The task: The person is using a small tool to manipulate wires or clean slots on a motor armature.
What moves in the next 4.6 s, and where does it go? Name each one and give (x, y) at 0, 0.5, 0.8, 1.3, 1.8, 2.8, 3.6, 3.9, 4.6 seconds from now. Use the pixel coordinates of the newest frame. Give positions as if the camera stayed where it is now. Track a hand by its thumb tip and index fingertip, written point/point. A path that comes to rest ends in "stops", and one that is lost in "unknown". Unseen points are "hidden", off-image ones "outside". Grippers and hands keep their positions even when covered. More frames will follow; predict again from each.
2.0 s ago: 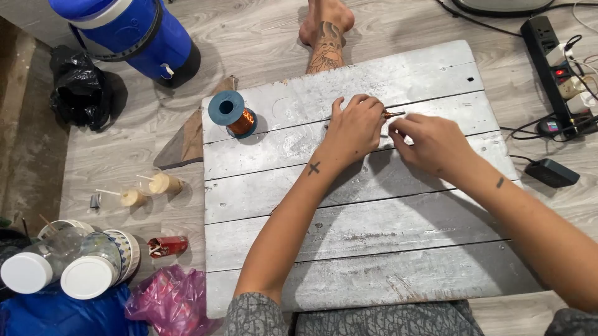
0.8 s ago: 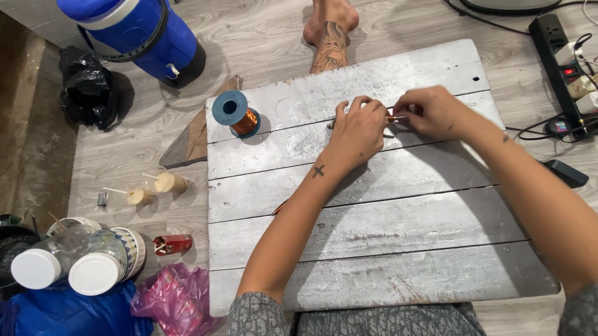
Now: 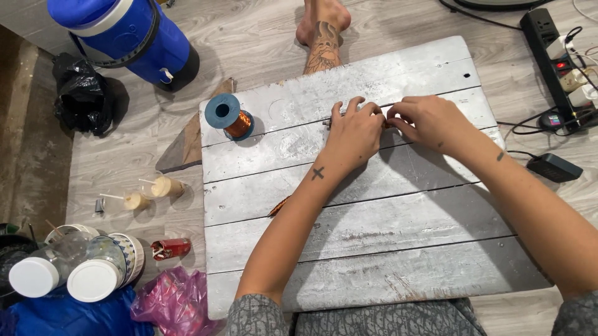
small motor armature with metal shaft and copper windings: (386, 122) (391, 128) (391, 130) (393, 124) (391, 118) (373, 113) (377, 128) (373, 125) (378, 130)
left hand: (376, 124)/(379, 126) (380, 127)/(381, 128) (375, 129)/(378, 126) (382, 126)/(378, 132) (377, 124)/(378, 128) (375, 119)/(372, 117) (372, 132)/(374, 131) stops
right hand: (398, 122)/(394, 118) (399, 140)/(398, 136) (401, 144)/(394, 139) (464, 128)/(455, 120) (441, 157)/(455, 138) (386, 114)/(380, 112) (388, 111)/(385, 111) (378, 117)/(386, 119) (391, 122)/(387, 118)

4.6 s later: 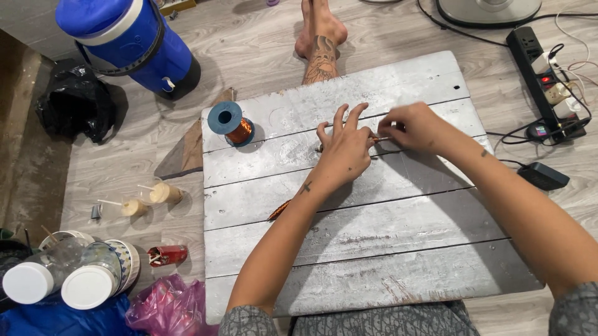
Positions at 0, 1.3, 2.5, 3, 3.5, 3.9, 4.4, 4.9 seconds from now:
right hand: (387, 132)/(383, 128) (380, 149)/(385, 148) (391, 154)/(388, 150) (380, 132)/(382, 129) (381, 146)/(382, 143) (384, 148)/(381, 146) (392, 146)/(391, 140) (388, 146)/(388, 145)

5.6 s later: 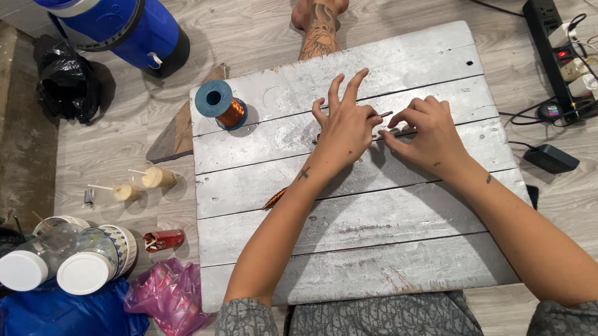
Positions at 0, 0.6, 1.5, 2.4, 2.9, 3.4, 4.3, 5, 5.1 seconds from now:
right hand: (382, 131)/(392, 127) (390, 129)/(388, 123) (400, 118)/(397, 113) (385, 129)/(388, 123) (390, 131)/(392, 126) (392, 132)/(392, 126) (392, 138)/(396, 135) (395, 131)/(394, 125) (400, 129)/(396, 128)

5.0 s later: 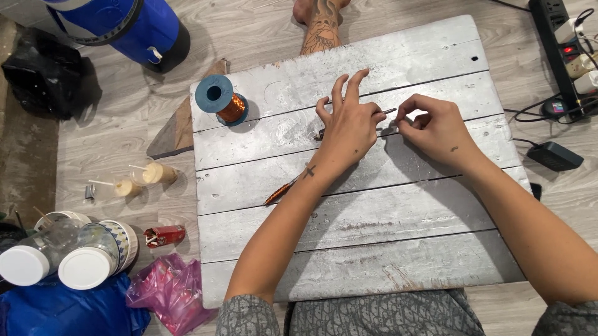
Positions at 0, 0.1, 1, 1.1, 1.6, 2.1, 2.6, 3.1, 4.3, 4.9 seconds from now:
left hand: (382, 114)/(376, 118) (382, 114)/(375, 117) (380, 116)/(373, 124) (380, 116)/(373, 123) (378, 114)/(371, 123) (377, 113)/(371, 122) (375, 115)/(370, 126) (378, 115)/(372, 115) (372, 121)/(368, 119) (369, 121)/(366, 123)
right hand: (398, 127)/(398, 120) (404, 125)/(399, 123) (414, 135)/(409, 130) (419, 135)/(410, 126) (447, 116)/(443, 113) (438, 172)/(428, 157) (438, 202)/(436, 182) (389, 120)/(389, 114) (385, 127)/(383, 126) (385, 133)/(383, 130)

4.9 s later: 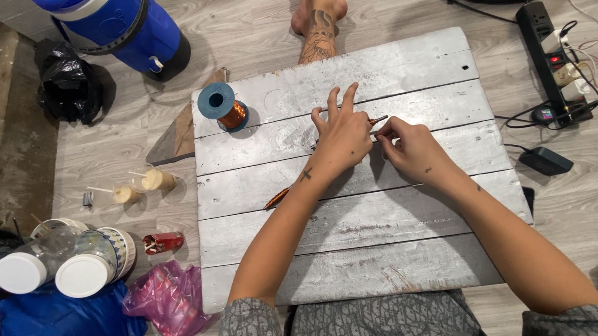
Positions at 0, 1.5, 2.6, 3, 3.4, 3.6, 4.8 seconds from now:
small motor armature with metal shaft and copper windings: (374, 121) (376, 134) (375, 132) (375, 139) (375, 133) (375, 137) (377, 139)
left hand: (367, 128)/(363, 130) (368, 138)/(371, 140) (369, 136)/(372, 137) (370, 140)/(373, 142) (370, 136)/(371, 139) (370, 138)/(373, 140) (371, 141)/(376, 142)
right hand: (382, 140)/(380, 137) (392, 157)/(389, 152) (393, 160)/(391, 155) (385, 112)/(384, 108) (385, 157)/(385, 152) (396, 148)/(392, 145) (380, 116)/(380, 112)

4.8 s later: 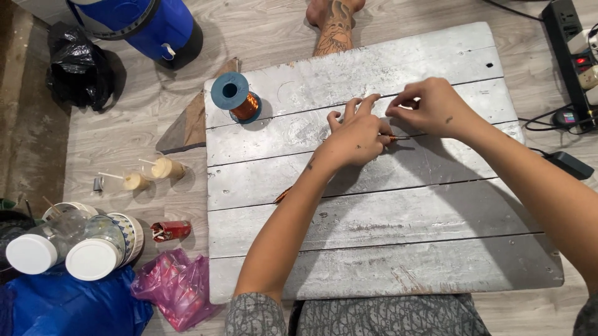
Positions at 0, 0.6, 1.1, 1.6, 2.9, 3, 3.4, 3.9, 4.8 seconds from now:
right hand: (394, 114)/(395, 110) (398, 159)/(396, 154) (390, 114)/(391, 110) (394, 156)/(393, 153) (406, 160)/(401, 159) (406, 154)/(406, 151) (392, 114)/(390, 110) (404, 159)/(401, 154) (401, 150)/(400, 146)

